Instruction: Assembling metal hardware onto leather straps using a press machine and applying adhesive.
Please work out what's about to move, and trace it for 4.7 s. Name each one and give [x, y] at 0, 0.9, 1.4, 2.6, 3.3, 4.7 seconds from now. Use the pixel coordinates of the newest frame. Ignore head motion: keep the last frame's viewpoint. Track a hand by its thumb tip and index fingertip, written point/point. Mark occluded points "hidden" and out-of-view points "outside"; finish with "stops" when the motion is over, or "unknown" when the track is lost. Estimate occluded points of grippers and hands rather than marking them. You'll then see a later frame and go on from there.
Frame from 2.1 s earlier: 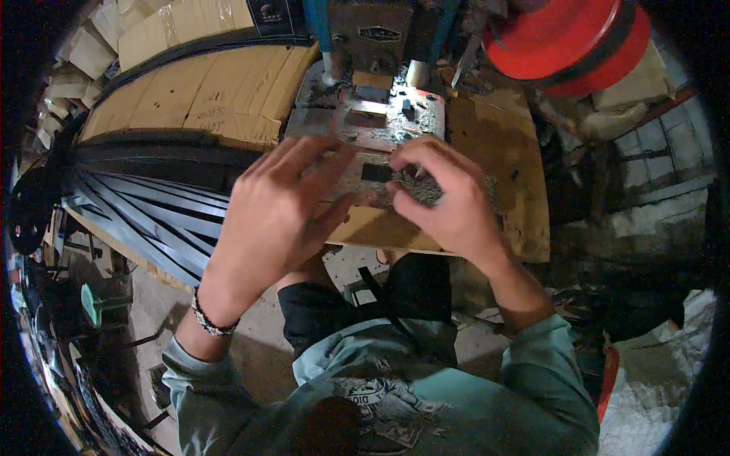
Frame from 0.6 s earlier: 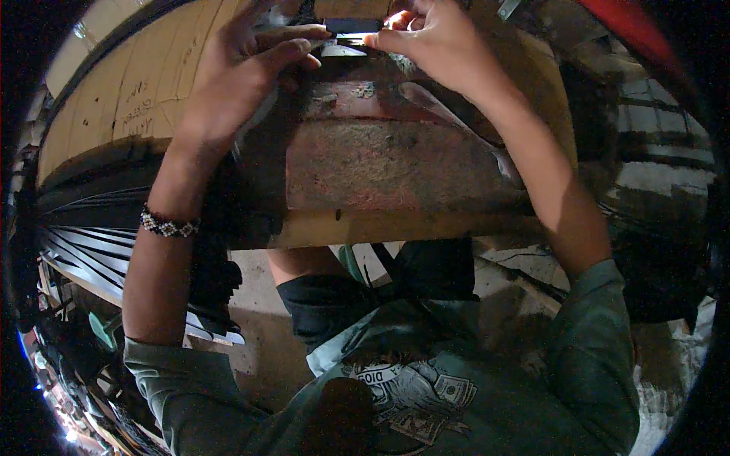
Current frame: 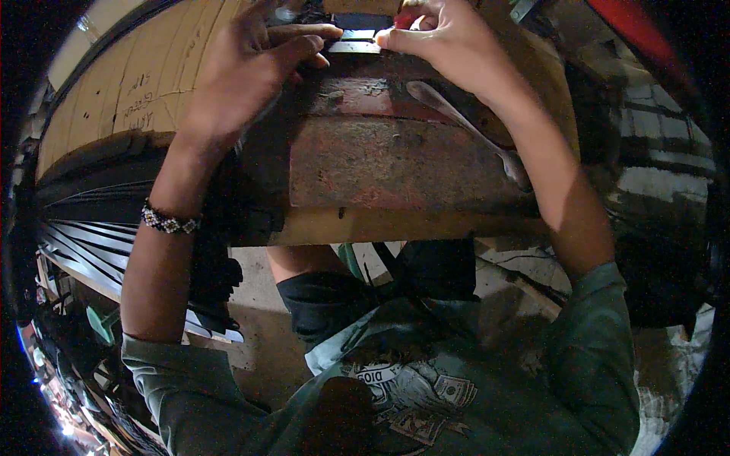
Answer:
left hand: [324, 39]/[332, 25] [323, 43]/[328, 26] [318, 41]/[321, 31] [298, 42]/[316, 30] [322, 41]/[322, 25] [320, 47]/outside
right hand: [389, 36]/[407, 31] [418, 32]/[408, 12] [411, 34]/[402, 16] [408, 36]/[402, 17] [406, 34]/[400, 16] [398, 41]/[414, 2]

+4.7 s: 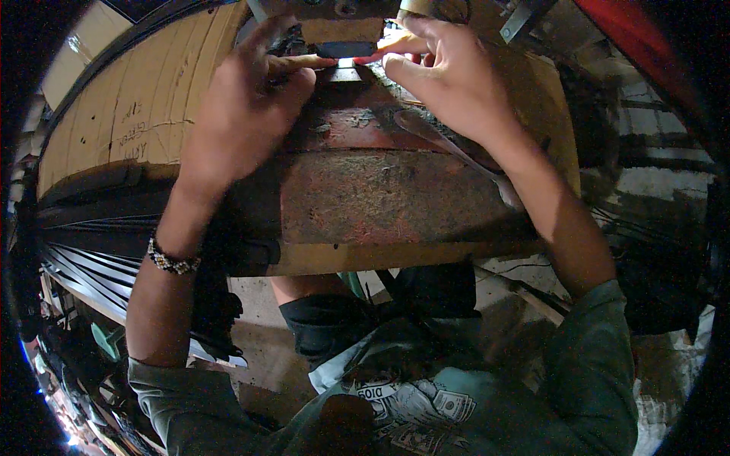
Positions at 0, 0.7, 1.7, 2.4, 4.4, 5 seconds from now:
left hand: [305, 74]/[294, 22] [311, 82]/[292, 13] [321, 82]/[298, 35] [305, 68]/[287, 19] [301, 72]/[294, 30] [303, 76]/[287, 34]
right hand: [385, 62]/[401, 18] [382, 66]/[398, 18] [380, 74]/[389, 26] [383, 78]/[390, 19] [388, 82]/[389, 34] [372, 79]/[374, 68]

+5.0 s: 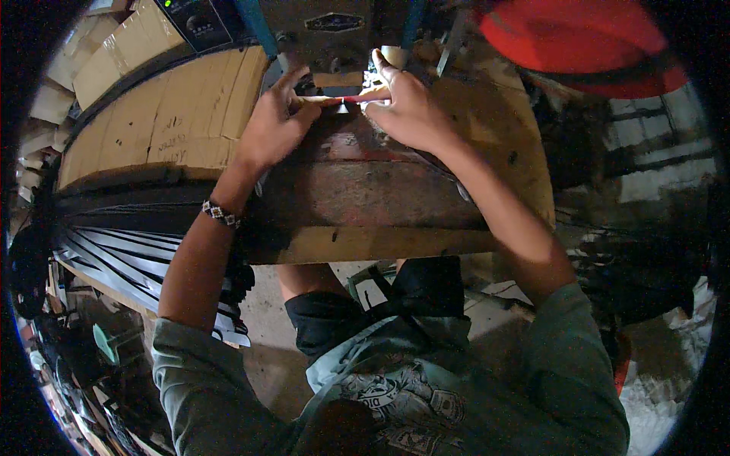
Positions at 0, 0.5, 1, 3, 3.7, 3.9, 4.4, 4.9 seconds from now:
left hand: [313, 107]/[302, 73] [320, 102]/[308, 80] [312, 93]/[303, 88] [373, 281]/[370, 254] [382, 283]/[326, 256] [396, 285]/[344, 255] [351, 273]/[349, 278] [341, 287]/[341, 305]
right hand: [365, 109]/[367, 101] [371, 107]/[380, 90] [368, 111]/[372, 84] [495, 268]/[504, 241] [487, 276]/[508, 244] [487, 274]/[509, 242] [494, 269]/[495, 261] [403, 273]/[400, 298]

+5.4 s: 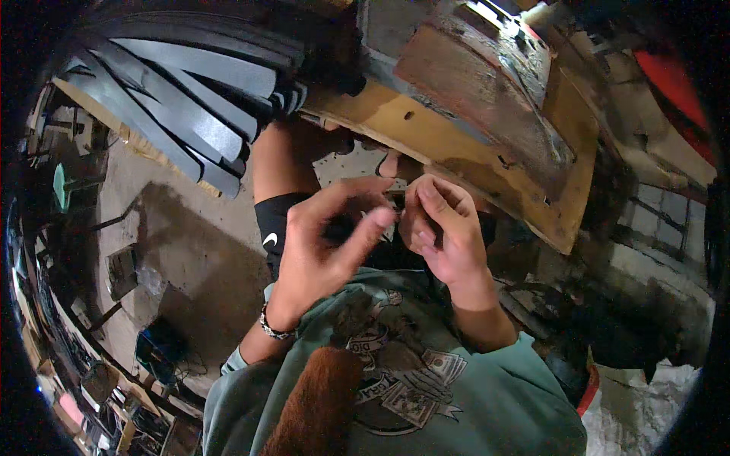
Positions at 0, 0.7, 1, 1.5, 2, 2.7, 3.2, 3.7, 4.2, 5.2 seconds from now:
left hand: [382, 207]/[380, 188] [383, 214]/[385, 209] [382, 193]/[382, 201] [341, 170]/[335, 184] [377, 184]/[379, 206] [400, 239]/[396, 235] [392, 235]/[389, 241] [373, 203]/[375, 232] [377, 189]/[367, 197] [368, 182]/[376, 199]
right hand: [433, 180]/[413, 207] [428, 220]/[399, 207] [422, 251]/[390, 210] [416, 272]/[398, 191] [427, 252]/[409, 206] [461, 236]/[410, 232] [452, 240]/[394, 233] [426, 232]/[377, 220] [415, 230]/[384, 189] [385, 245]/[375, 186]

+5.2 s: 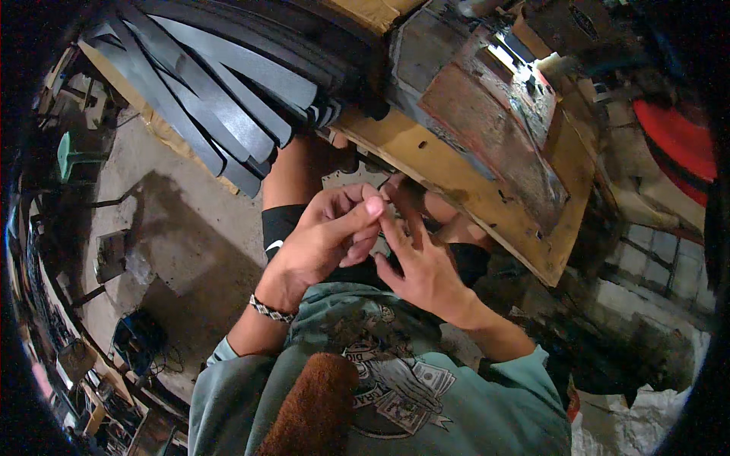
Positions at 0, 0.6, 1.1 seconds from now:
left hand: [378, 197]/[382, 213] [380, 194]/[377, 203] [361, 190]/[353, 225]
right hand: [382, 258]/[382, 202] [380, 256]/[387, 201] [423, 209]/[414, 232]

